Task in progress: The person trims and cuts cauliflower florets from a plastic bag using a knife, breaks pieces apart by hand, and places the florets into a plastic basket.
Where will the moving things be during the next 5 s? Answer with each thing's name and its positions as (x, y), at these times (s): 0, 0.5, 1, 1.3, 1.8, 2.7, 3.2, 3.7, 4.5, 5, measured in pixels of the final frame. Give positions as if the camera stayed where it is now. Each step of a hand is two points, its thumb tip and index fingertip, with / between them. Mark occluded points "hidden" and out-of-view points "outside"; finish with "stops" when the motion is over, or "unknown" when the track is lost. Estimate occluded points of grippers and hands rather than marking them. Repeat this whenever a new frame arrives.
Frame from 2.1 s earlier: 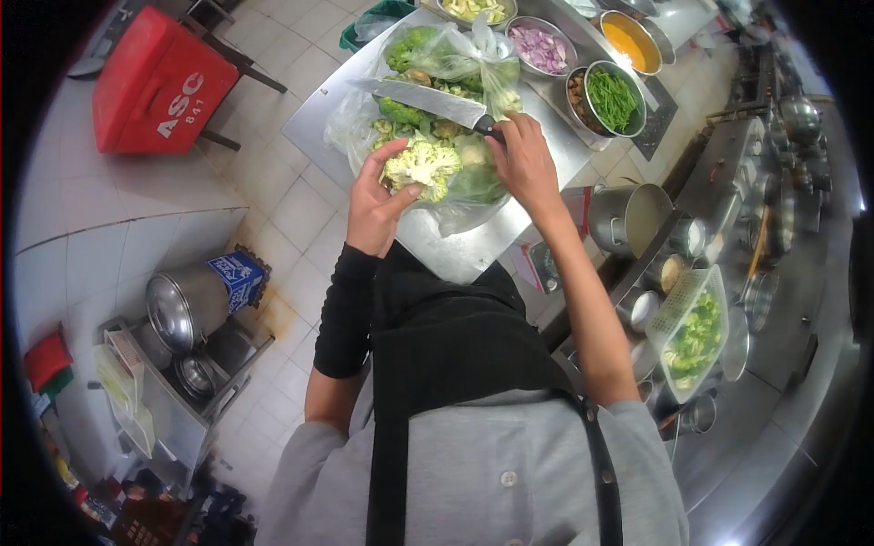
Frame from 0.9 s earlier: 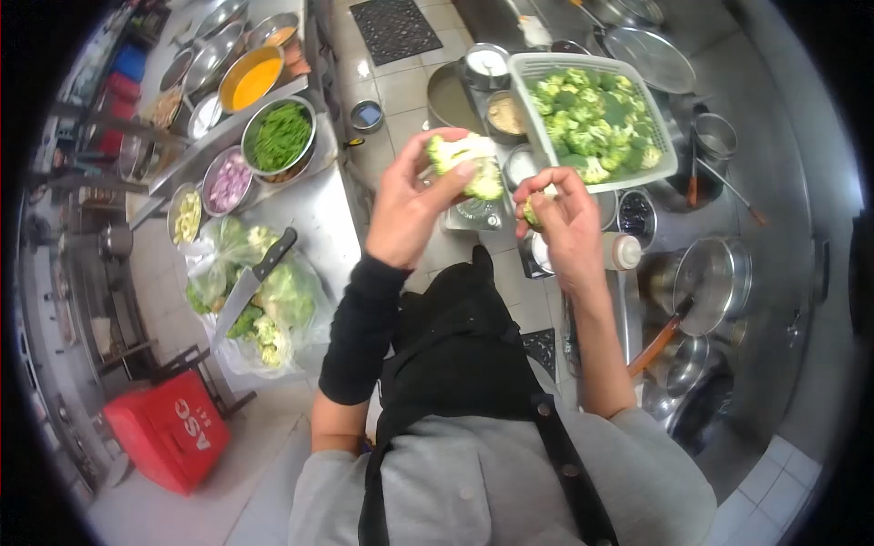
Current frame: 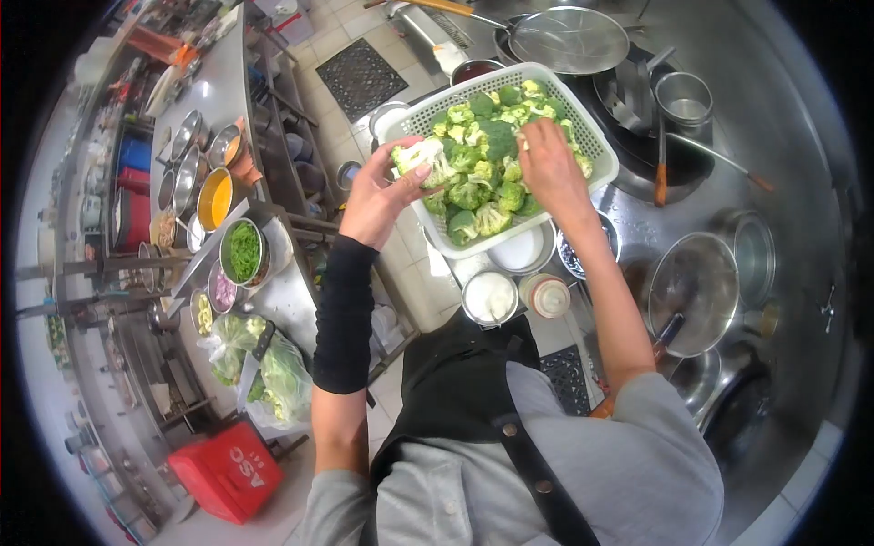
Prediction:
black-handled chef's knife: (251, 366) (251, 366) (251, 366) (251, 366) (250, 372) (292, 376) (290, 392) (271, 377) (261, 372) (261, 380)
pale cauliflower chunk: (421, 161) (304, 291) (283, 413) (272, 427) (267, 417) (257, 401) (257, 402) (260, 399) stops
left hand: (424, 170)/(421, 143) (313, 304)/(290, 276) (286, 415)/(279, 409) (276, 430)/(269, 425) (271, 418)/(264, 416) (261, 399)/(255, 399) (261, 396)/(254, 395) (263, 402)/(257, 402) (269, 397)/(258, 394) (268, 397)/(258, 395)
right hand: (518, 148)/(526, 140) (458, 161)/(452, 138) (241, 497)/(236, 500) (234, 524)/(230, 532) (258, 362)/(249, 362) (288, 396)/(286, 384) (299, 412)/(301, 406) (280, 396)/(286, 388) (278, 397)/(280, 392) (276, 399)/(278, 394)

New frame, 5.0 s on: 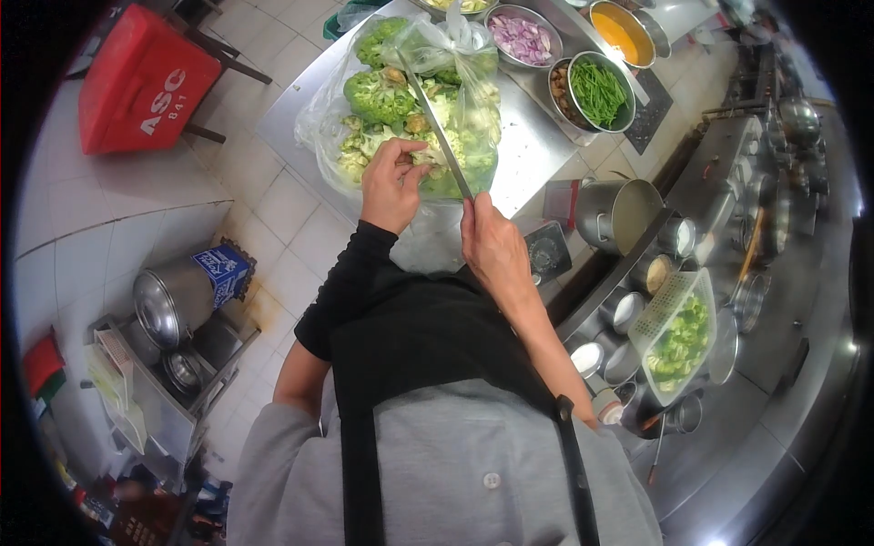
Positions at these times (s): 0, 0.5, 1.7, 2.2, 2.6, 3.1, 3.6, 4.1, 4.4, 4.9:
black-handled chef's knife: (442, 142) (442, 139) (561, 196) (554, 160) (574, 173) (518, 172) (484, 174) (536, 147) (541, 146) (511, 123)
pale cauliflower chunk: (427, 156) (427, 156) (705, 339) (710, 304) hidden hidden hidden hidden hidden hidden
clear plastic bag of cauliflower: (410, 112) (410, 112) (410, 112) (410, 112) (410, 112) (410, 112) (410, 112) (426, 113) stops
left hand: (423, 167)/(422, 147) (424, 167)/(426, 149) (698, 338)/(706, 322) (691, 288)/(697, 279) (577, 234)/(599, 223) (385, 102)/(357, 70) (386, 156)/(376, 117) (417, 148)/(424, 142) (444, 166)/(439, 137) (451, 181)/(434, 161)
right hand: (465, 210)/(479, 214) (466, 209)/(478, 208) (525, 266)/(537, 244) (526, 251)/(526, 250) (537, 229)/(533, 229) (504, 228)/(510, 234) (498, 248)/(511, 249) (508, 188)/(520, 195) (506, 174)/(524, 185) (480, 145)/(499, 151)

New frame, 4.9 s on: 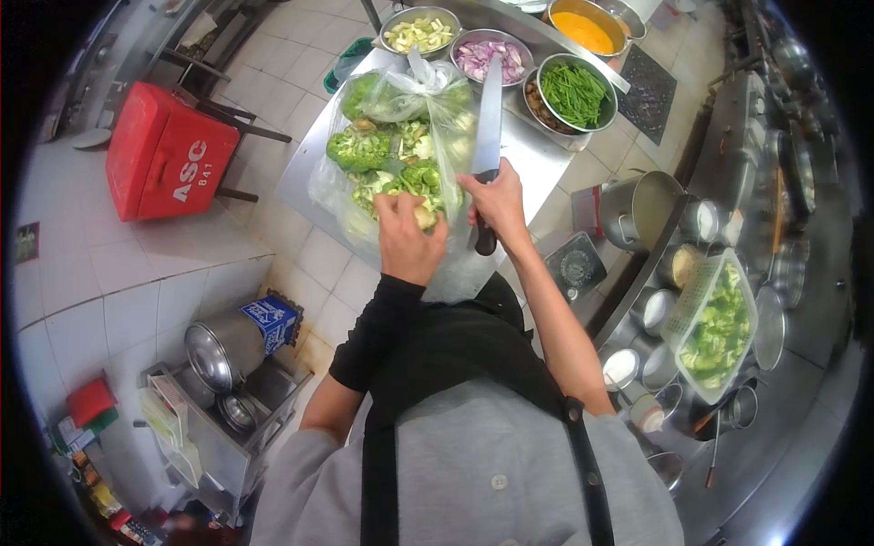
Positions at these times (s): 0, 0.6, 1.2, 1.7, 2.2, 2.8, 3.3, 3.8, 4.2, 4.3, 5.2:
black-handled chef's knife: (488, 147) (515, 131) (532, 139) (535, 126) (523, 133) (454, 189) (454, 213) (443, 189) (443, 166) (458, 148) (482, 203)
green cauliflower head with stem: (417, 194) (390, 166) (410, 161) (393, 164) stops
green and white cauliflower chunk: hidden (464, 157) (464, 157) (472, 148) (417, 173) (370, 163) (376, 158) (382, 150) (387, 144) (370, 138) (432, 160)
left hand: (438, 215)/(417, 200) (386, 190)/(385, 166) (378, 173)/(402, 137) (473, 165)/(465, 146) (434, 188)/(404, 149) (385, 169)/(373, 144) (390, 170)/(384, 138) (395, 160)/(387, 131) (383, 145)/(374, 122) (373, 148)/(361, 127) (430, 166)/(428, 137)
right hand: (462, 175)/(483, 177) (509, 180)/(520, 173) (496, 184)/(521, 185) (514, 180)/(528, 178) (508, 183)/(524, 188) (488, 263)/(502, 265) (493, 276)/(504, 277) (477, 244)/(480, 242) (469, 216)/(478, 211) (482, 220)/(494, 218) (476, 202)/(490, 170)

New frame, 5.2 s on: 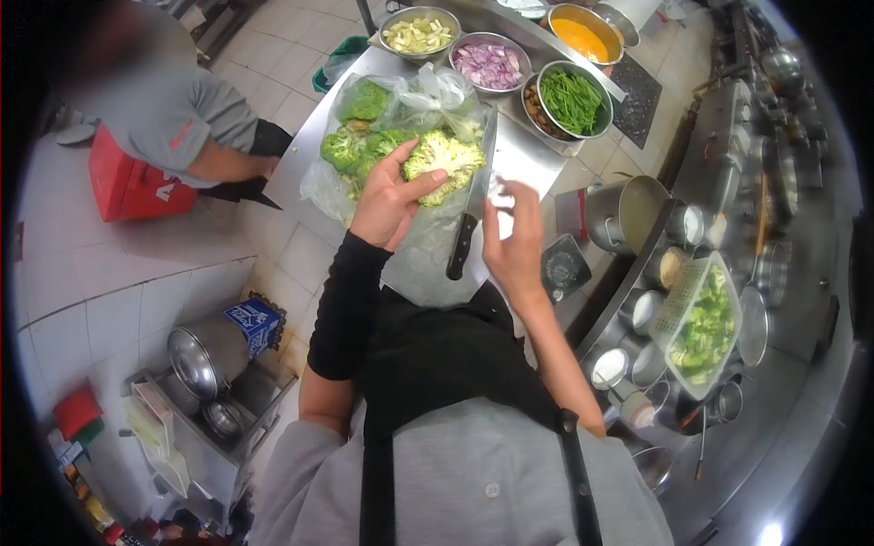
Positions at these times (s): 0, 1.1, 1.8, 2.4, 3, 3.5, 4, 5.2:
black-handled chef's knife: (475, 195) (475, 195) (475, 195) (475, 195) (511, 191) (481, 181) (378, 160) (405, 132)
green and white cauliflower chunk: (442, 164) (510, 149) (499, 180) (451, 172) (394, 167) (374, 170) (331, 284) (307, 253)
small cauliflower floret: hidden (545, 200) (733, 340) hidden hidden hidden hidden hidden
left hand: (442, 171)/(435, 140) (517, 162)/(500, 122) (491, 193)/(488, 153) (438, 191)/(432, 154) (388, 183)/(375, 169) (380, 182)/(367, 172) (335, 284)/(319, 281) (336, 264)/(286, 228)
right hand: (482, 207)/(497, 176) (528, 184)/(539, 174) (735, 333)/(742, 329) (556, 242)/(555, 242) (507, 241)/(527, 226) (484, 239)/(491, 241) (413, 208)/(424, 207) (422, 173)/(434, 180)

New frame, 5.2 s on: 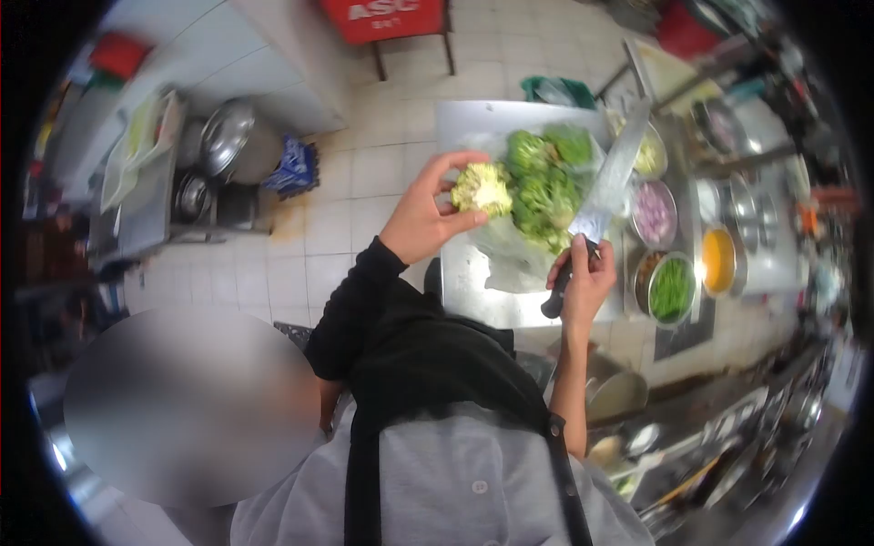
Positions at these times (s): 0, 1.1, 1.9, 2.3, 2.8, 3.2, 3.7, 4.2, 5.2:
black-handled chef's knife: (601, 205) (596, 244) (563, 201) (569, 206) (571, 211) (578, 205) (629, 231) (592, 338) (568, 402)
green and white cauliflower chunk: (481, 191) (570, 199) (550, 195) (553, 198) (554, 201) (558, 201) (562, 203) (583, 434) hidden
left hand: (484, 220)/(481, 159) (559, 201)/(567, 187) (546, 207)/(550, 183) (549, 214)/(548, 192) (543, 213)/(552, 192) (545, 210)/(559, 194) (549, 211)/(566, 192) (577, 432)/(594, 425) (550, 543)/outside
right hand: (578, 235)/(576, 246) (558, 285)/(563, 298) (538, 259)/(544, 271) (542, 265)/(548, 276) (544, 270)/(551, 280) (554, 247)/(560, 253) (587, 266)/(585, 277) (541, 370)/(543, 367) (517, 432)/(518, 424)

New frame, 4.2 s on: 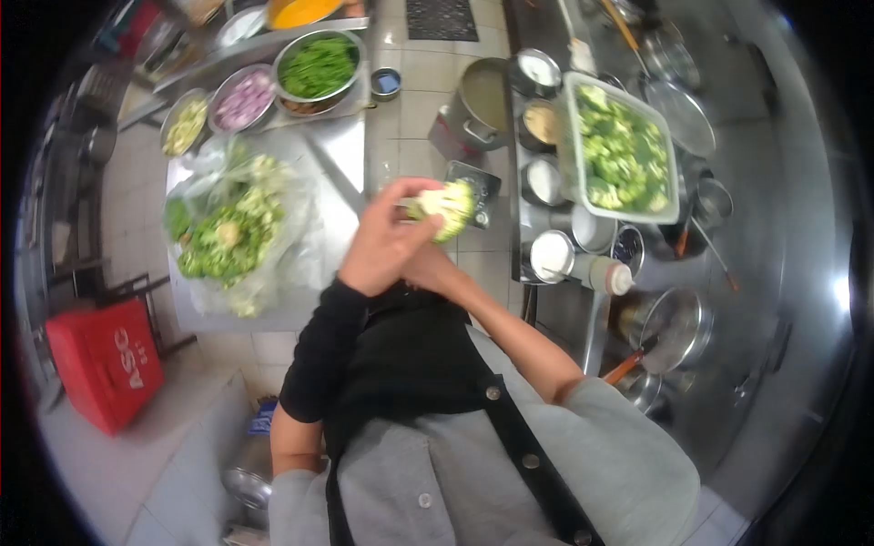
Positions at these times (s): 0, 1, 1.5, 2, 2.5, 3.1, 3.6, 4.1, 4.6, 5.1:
black-handled chef's knife: (341, 184) (416, 211) (390, 178) (277, 238) (271, 270) (247, 257) (271, 251) (257, 218) (259, 250) (278, 235)
green cauliflower head with stem: (223, 246) (223, 246) (223, 246) (223, 246) (235, 252) (236, 250) (255, 252) stops
green cauliflower cluster: hidden hidden hidden hidden hidden (208, 256) (202, 263) (210, 264) (205, 272) (226, 254)
left hand: (437, 220)/(435, 188) (650, 223)/(680, 201) (247, 238)/(215, 210) (210, 246)/(192, 233) (227, 265)/(203, 259) (216, 264)/(197, 261) (187, 273)/(195, 259) (199, 282)/(206, 268) (198, 288)/(192, 273) (238, 259)/(214, 260)
right hand: (383, 244)/(385, 236) (463, 273)/(460, 263) (397, 223)/(403, 225) (320, 273)/(305, 244) (338, 297)/(288, 264) (309, 273)/(263, 245) (362, 276)/(297, 268) (333, 244)/(272, 231) (324, 275)/(277, 246) (341, 264)/(303, 231)

